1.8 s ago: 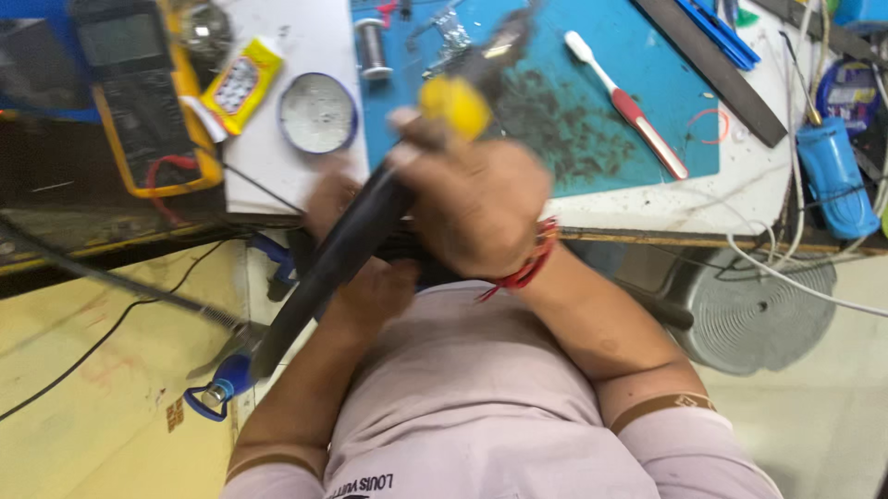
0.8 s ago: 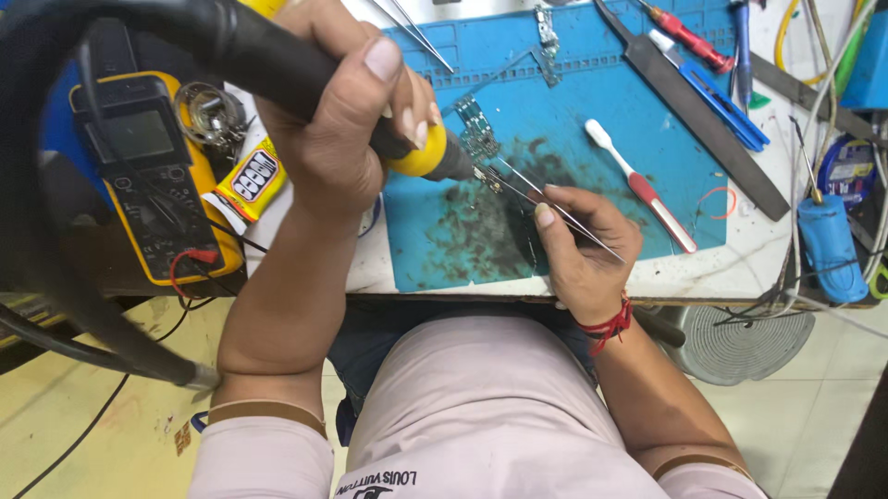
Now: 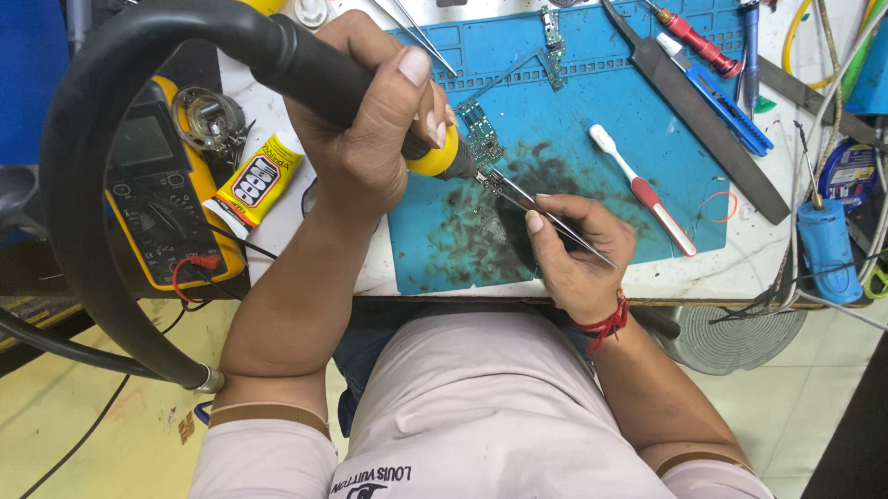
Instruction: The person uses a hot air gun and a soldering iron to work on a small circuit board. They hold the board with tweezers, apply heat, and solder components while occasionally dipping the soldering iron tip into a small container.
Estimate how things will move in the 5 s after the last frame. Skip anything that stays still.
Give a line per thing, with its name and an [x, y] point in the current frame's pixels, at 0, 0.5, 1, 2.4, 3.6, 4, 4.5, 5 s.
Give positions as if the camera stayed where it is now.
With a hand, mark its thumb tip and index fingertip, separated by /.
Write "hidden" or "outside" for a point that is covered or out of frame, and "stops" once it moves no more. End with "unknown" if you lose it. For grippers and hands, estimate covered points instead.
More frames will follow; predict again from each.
black and yellow hot air gun: [377, 118] [377, 118] [393, 119] [390, 130] [390, 244] [401, 251] [409, 252] [415, 254]
metal tweezers: [552, 219] [553, 217] [548, 212] [547, 191] [556, 177] [548, 179] [552, 181] [555, 182]
left hand: [415, 62]/[399, 104] [419, 57]/[404, 103] [419, 66]/[409, 100] [408, 83]/[402, 108] [375, 237]/[386, 242] [409, 239]/[413, 245] [420, 237]/[426, 249] [427, 241]/[428, 251]
right hand: [535, 216]/[544, 201] [537, 213]/[544, 199] [535, 208]/[540, 193] [528, 185]/[532, 169] [539, 178]/[539, 151] [526, 178]/[529, 157] [532, 179]/[535, 158] [536, 180]/[540, 159]

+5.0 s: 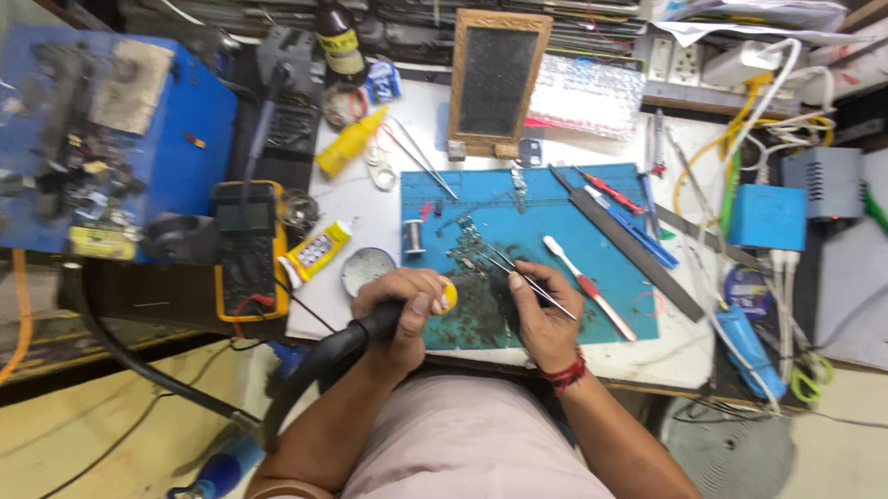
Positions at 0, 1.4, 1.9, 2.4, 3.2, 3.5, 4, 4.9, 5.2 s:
black and yellow hot air gun: [416, 306] [381, 311] [374, 325] [384, 329] [392, 362] [386, 362] [157, 268] [177, 233] [175, 240]
metal tweezers: [531, 284] hidden hidden [556, 425] [528, 255] [521, 258] [535, 261] [542, 389] [527, 303]
left hand: [426, 296]/[426, 306] [363, 307]/[370, 311] [358, 320]/[366, 320] [368, 320]/[376, 323] [361, 345]/[375, 355] [342, 353]/[366, 358] [90, 349]/[163, 296] [146, 304]/[213, 275] [316, 298]/[324, 305]
right hand: [517, 281]/[520, 267] [572, 458]/[553, 451] outside [635, 474]/[552, 355] [565, 268]/[533, 246] [560, 273]/[528, 250] [569, 282]/[543, 258] [509, 369]/[531, 343] [520, 308]/[523, 277]

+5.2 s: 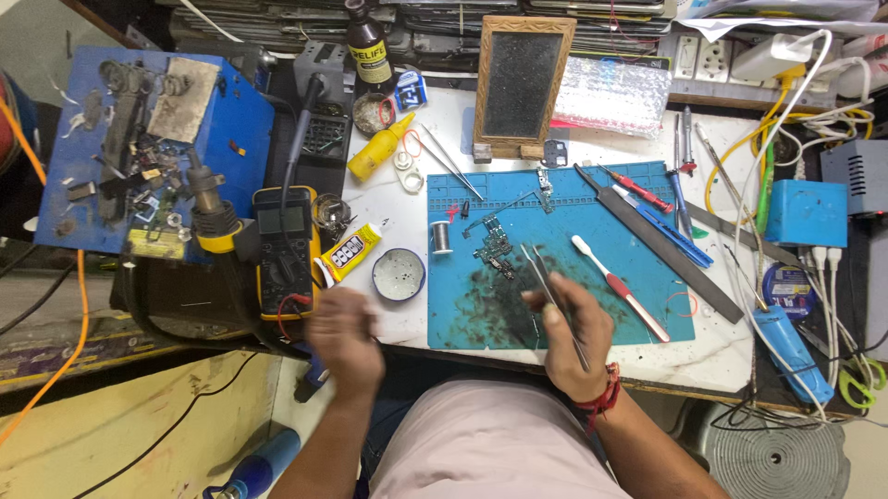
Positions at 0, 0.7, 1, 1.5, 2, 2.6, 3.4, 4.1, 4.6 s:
metal tweezers: [555, 302] [533, 341] [514, 329] [572, 307] [535, 335] [536, 335] [535, 339] [502, 338] [501, 338]
left hand: [347, 298]/[354, 306] [494, 328]/[509, 306] [489, 329]/[495, 307] [505, 331]/[504, 303] [505, 336]/[508, 313] [506, 339]/[507, 314] [504, 338]/[507, 316] [493, 335]/[494, 318] [491, 336]/[490, 318]
right hand: [547, 307]/[550, 276] [510, 330]/[520, 319] [499, 332]/[509, 304] [548, 306]/[551, 293] [512, 330]/[518, 318] [512, 330]/[518, 318] [527, 341]/[536, 315] outside/[871, 407] unknown

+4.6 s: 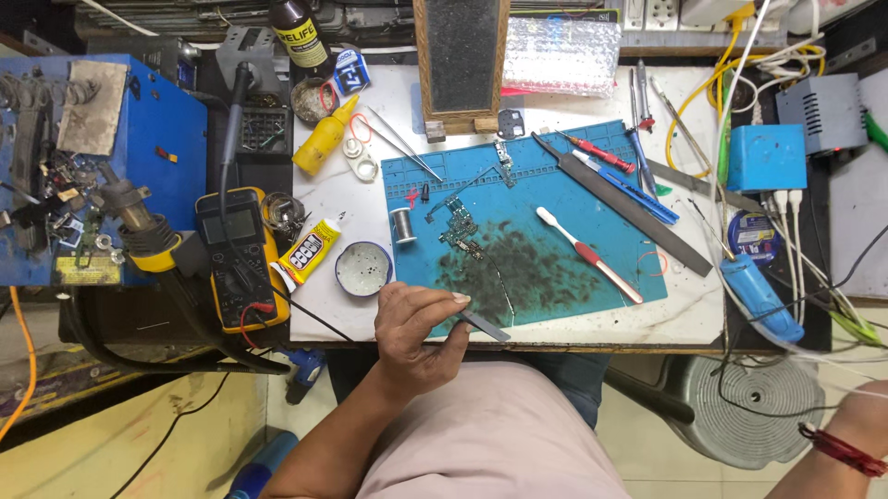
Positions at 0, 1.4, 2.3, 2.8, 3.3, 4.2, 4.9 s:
metal tweezers: [476, 320] [382, 313] [310, 448] [386, 307] [417, 277] [422, 281] [422, 281]
soldering iron: [233, 125] [233, 125] [216, 147] [523, 212] [536, 297] stops
left hand: [466, 319]/[461, 303] [422, 317]/[410, 302] [368, 409]/[341, 395] [427, 301]/[412, 288] [450, 267]/[438, 263] stops

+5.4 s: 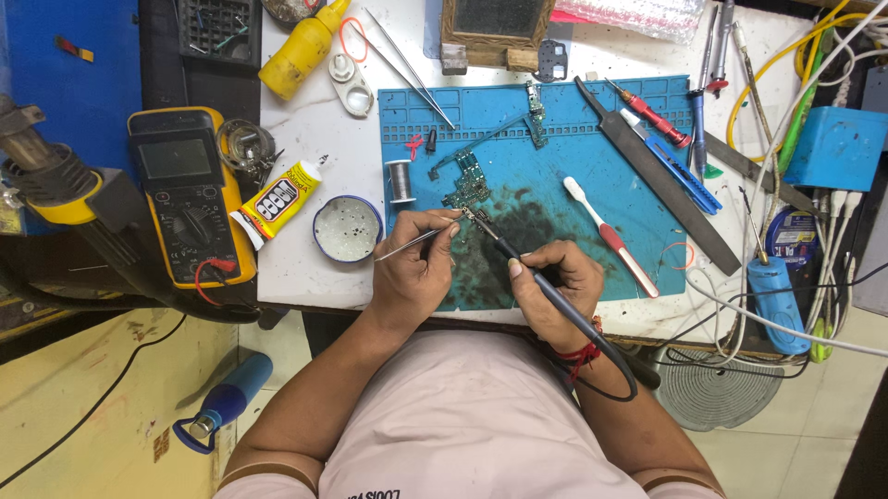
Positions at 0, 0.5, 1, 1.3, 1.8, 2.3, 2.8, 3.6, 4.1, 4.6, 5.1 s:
metal tweezers: [415, 240] [416, 240] [417, 240] [417, 240] [417, 238] [416, 237] [396, 233] [374, 247] [408, 242] [409, 248] [408, 249]
soldering iron: [537, 277] [537, 276] [536, 276] [536, 276] [538, 277] [550, 272] [501, 276] [493, 242] [549, 282] [542, 283] [541, 282]
small circuit board: [473, 215] [473, 215] [473, 215] [473, 215] [473, 215] [473, 215] [473, 215] [462, 233] stops
left hand: [455, 226]/[443, 224] [456, 226]/[441, 223] [456, 226]/[443, 222] [455, 225]/[443, 223] [455, 225]/[443, 223] [455, 224]/[443, 222] [435, 225]/[417, 216] [414, 240]/[393, 228] [448, 237]/[442, 231] stops
right hand: [518, 263]/[529, 264] [517, 261]/[529, 263] [516, 261]/[526, 263] [516, 261]/[526, 264] [516, 262]/[525, 263] [530, 251]/[536, 241] [484, 259]/[486, 231] [458, 246]/[477, 203] [521, 257]/[530, 250] [514, 262]/[522, 259] [511, 261]/[519, 258]

